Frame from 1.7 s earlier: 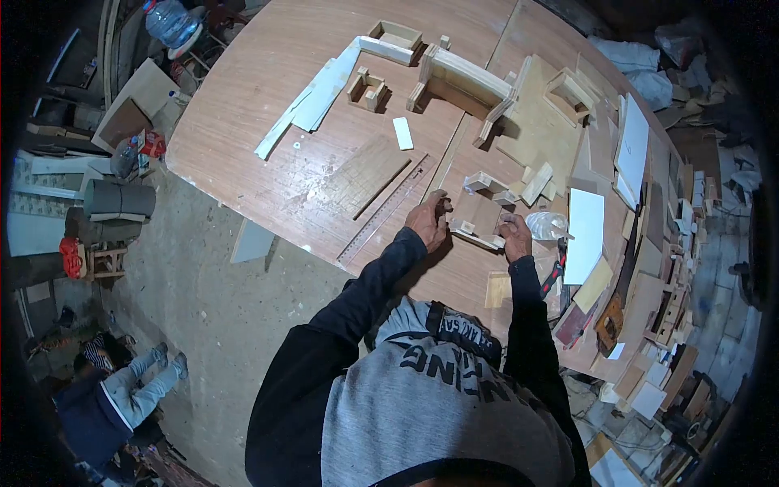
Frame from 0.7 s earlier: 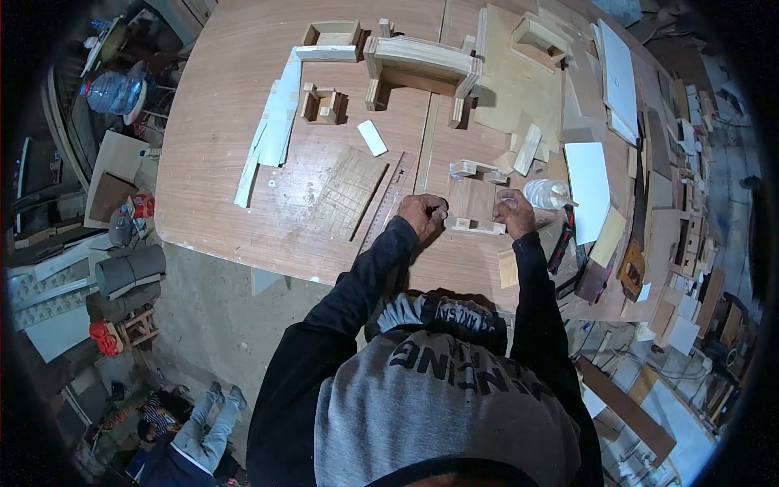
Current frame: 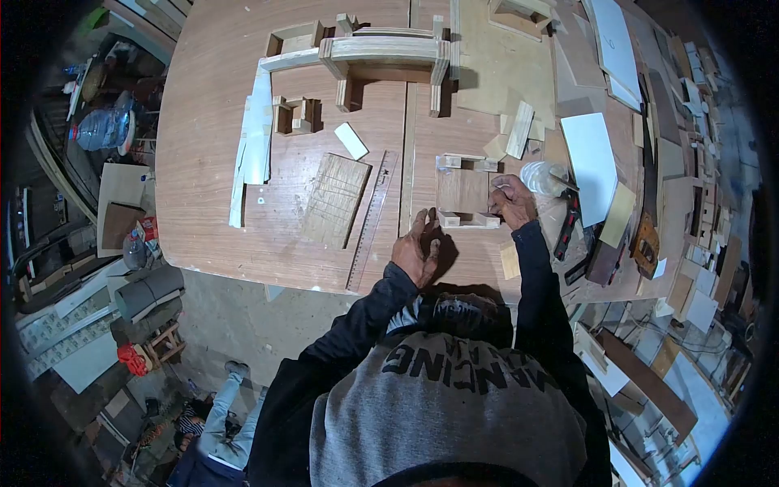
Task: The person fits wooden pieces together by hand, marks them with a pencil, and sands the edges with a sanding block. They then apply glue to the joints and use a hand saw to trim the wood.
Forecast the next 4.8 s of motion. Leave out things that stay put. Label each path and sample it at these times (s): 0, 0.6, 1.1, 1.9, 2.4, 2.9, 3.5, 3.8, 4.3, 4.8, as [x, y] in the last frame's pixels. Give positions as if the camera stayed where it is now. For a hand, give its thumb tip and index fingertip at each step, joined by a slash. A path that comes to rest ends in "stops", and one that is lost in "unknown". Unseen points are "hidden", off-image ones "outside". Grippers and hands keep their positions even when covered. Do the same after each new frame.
thick pale plywood block: [520, 129] [520, 129] [520, 129] [520, 129] [520, 129] [520, 129] [520, 129] [525, 118] [536, 111] [546, 106]
left hand: [434, 243]/[424, 211] [428, 226]/[417, 193] [435, 186]/[425, 153] [448, 191]/[430, 153] [443, 190]/[432, 152] [453, 192]/[434, 151] [435, 181]/[424, 149] [430, 180]/[427, 151] stops
right hand: [495, 191]/[494, 181] [494, 191]/[495, 185] [494, 190]/[499, 179] [494, 194]/[498, 177] [499, 196]/[503, 175] [507, 194]/[520, 172] [524, 172]/[537, 155] [515, 144]/[546, 122] [534, 122]/[545, 106] [527, 128]/[525, 122]

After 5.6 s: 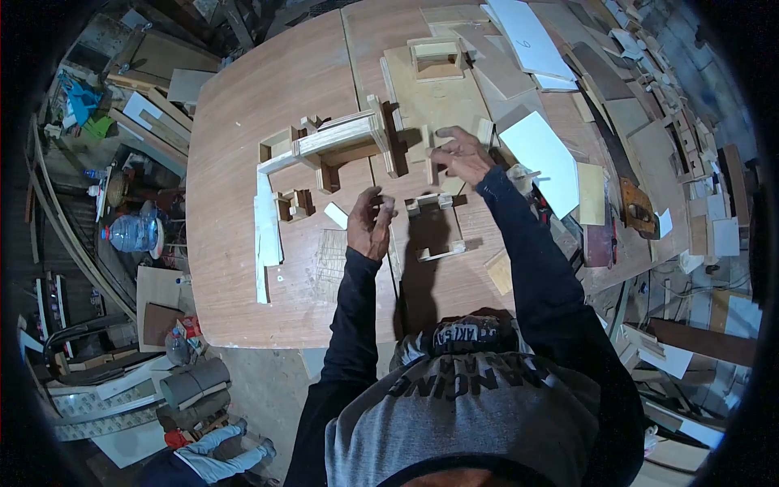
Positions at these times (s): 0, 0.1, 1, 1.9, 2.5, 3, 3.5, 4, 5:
small rectangular plywood panel: [430, 155] [414, 174] [401, 225] [410, 230] [412, 230] [412, 231] [410, 232] [415, 231] [409, 233]
dark pencil: [452, 152] [434, 167] [489, 227] [481, 237] [473, 235] stops
left hand: [392, 202]/[382, 190] [402, 200]/[392, 186] [403, 240]/[393, 234] [409, 230]/[406, 229] [410, 229]/[407, 232] [411, 230]/[407, 233] [409, 233]/[406, 236] [413, 232]/[407, 230] [406, 234]/[403, 227]
right hand: [428, 153]/[438, 139] [413, 175]/[421, 154] [477, 224]/[474, 220] [473, 240]/[470, 234] [469, 241]/[462, 230] [478, 234]/[469, 226] [470, 240]/[463, 229] [470, 238]/[463, 227] [462, 234]/[462, 236]

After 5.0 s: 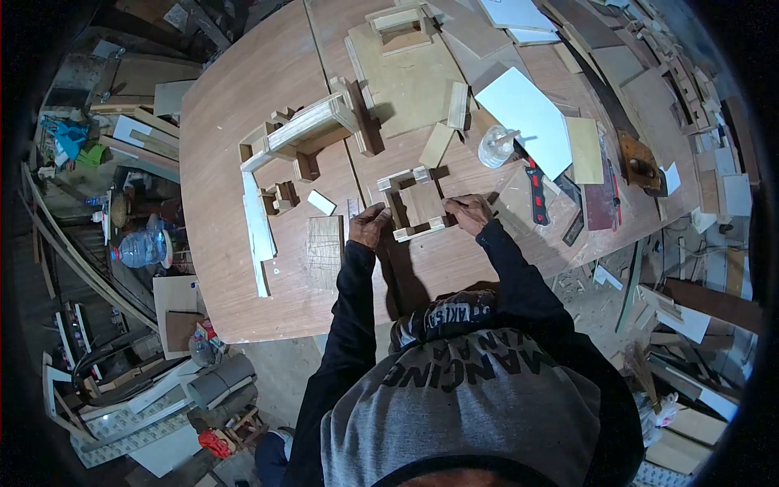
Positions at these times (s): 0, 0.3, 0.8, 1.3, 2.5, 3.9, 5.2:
small rectangular plywood panel: [392, 211] [392, 212] [390, 220] [395, 223] [409, 223] stops
left hand: [387, 213]/[385, 206] [389, 211]/[388, 211] [387, 222]/[390, 222] [394, 226]/[384, 225] [401, 233]/[377, 224] [387, 229]/[378, 228] [389, 229]/[378, 227]
right hand: [444, 206]/[446, 209] [451, 181]/[448, 199] [451, 153]/[440, 174] [431, 138]/[430, 160] [433, 233]/[450, 194] [436, 226]/[450, 190] [437, 226]/[448, 192]

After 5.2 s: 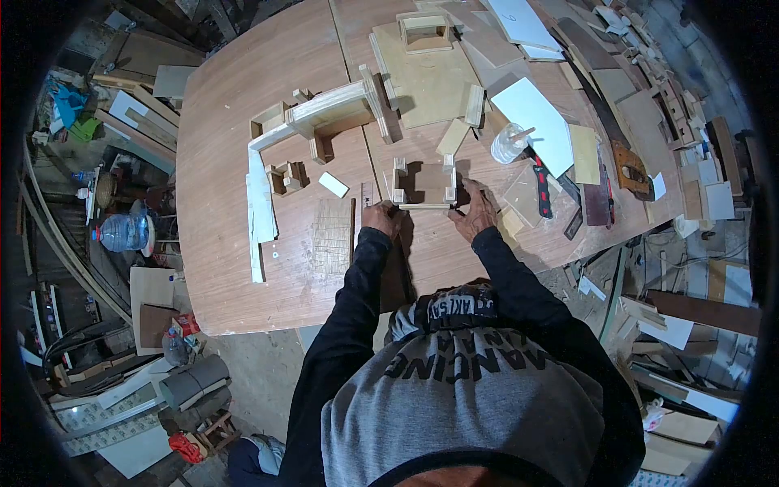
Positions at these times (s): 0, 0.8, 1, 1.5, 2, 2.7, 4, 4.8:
small rectangular plywood panel: [425, 207] [425, 207] [425, 206] [424, 206] [423, 206] [423, 206] [421, 211] [455, 175]
dark pencil: [482, 197] [482, 196] [482, 196] [484, 197] [481, 199] [482, 198] [448, 203] [482, 180]
left hand: [403, 214]/[392, 211] [403, 213]/[391, 211] [403, 213]/[391, 210] [403, 212]/[390, 209] [402, 211]/[391, 209] [404, 212]/[393, 210] [404, 215]/[393, 205] [427, 218]/[417, 208]
right hand: [453, 211]/[466, 179] [452, 209]/[467, 179] [454, 211]/[468, 180] [447, 207]/[472, 175] [442, 207]/[467, 175] [442, 205]/[466, 176] [437, 217]/[440, 212] [467, 175]/[470, 173]

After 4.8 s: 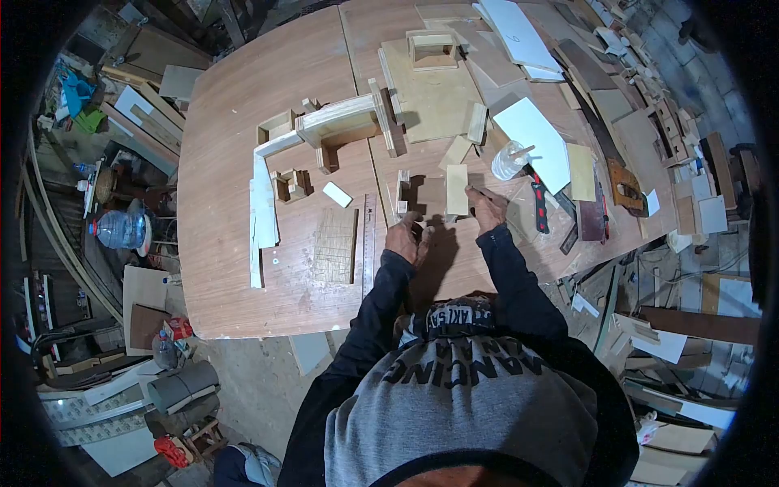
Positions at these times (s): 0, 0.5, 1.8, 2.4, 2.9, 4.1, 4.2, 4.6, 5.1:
small rectangular plywood panel: [456, 190] [455, 190] [475, 203] stops
dark pencil: [483, 195] [480, 200] [554, 212] hidden hidden hidden hidden hidden hidden
left hand: [429, 229]/[420, 220] [447, 200]/[433, 182] [488, 228]/[484, 215] [544, 227]/[536, 205] [551, 216]/[543, 198] [540, 225]/[532, 197] [540, 225]/[532, 197] [536, 228]/[526, 199] [545, 221]/[542, 195]
right hand: [469, 189]/[472, 188] [468, 191]/[467, 189] [539, 205]/[531, 197] [737, 357]/[730, 359] [737, 335]/[734, 334] [587, 205]/[588, 201] [567, 213]/[569, 207] [554, 217]/[557, 209] [570, 221]/[573, 220]

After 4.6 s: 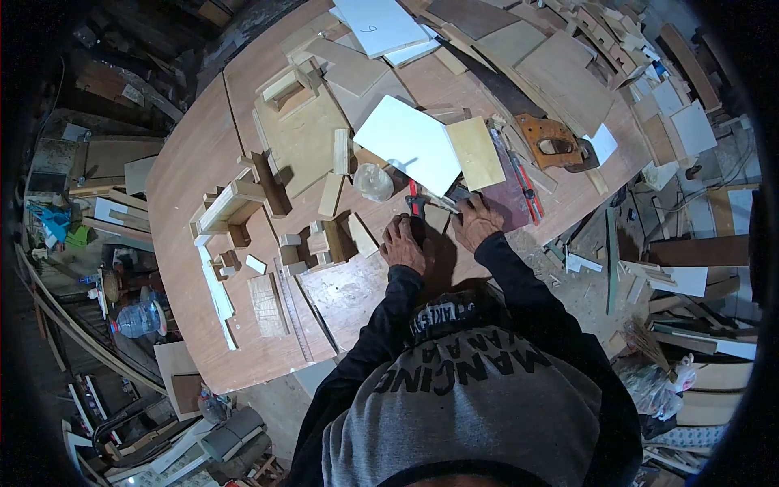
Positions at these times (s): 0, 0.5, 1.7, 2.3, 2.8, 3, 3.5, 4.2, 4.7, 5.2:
thin board with tan and white faces: [476, 153] [476, 153] [476, 153] [476, 153] [473, 150] [472, 150] [452, 217] [451, 215] [446, 192] [446, 166]
short narrow wood strip: [444, 205] [456, 212] [444, 230] [452, 211] stops
left hand: [427, 243]/[405, 217] [425, 238]/[408, 213] [427, 216]/[430, 224] [428, 231]/[423, 231] [420, 232]/[421, 232] [417, 233]/[416, 227] [439, 209]/[428, 193] [439, 210]/[433, 195] [436, 184]/[429, 174] [434, 166]/[424, 159]
right hand: [461, 215]/[464, 204] [475, 217]/[480, 214] [454, 240]/[453, 234] [464, 223]/[465, 217] [473, 185]/[494, 161] [470, 188]/[494, 159] [487, 222]/[469, 213] [496, 202]/[501, 191] [537, 170]/[548, 145] [536, 160]/[544, 146]

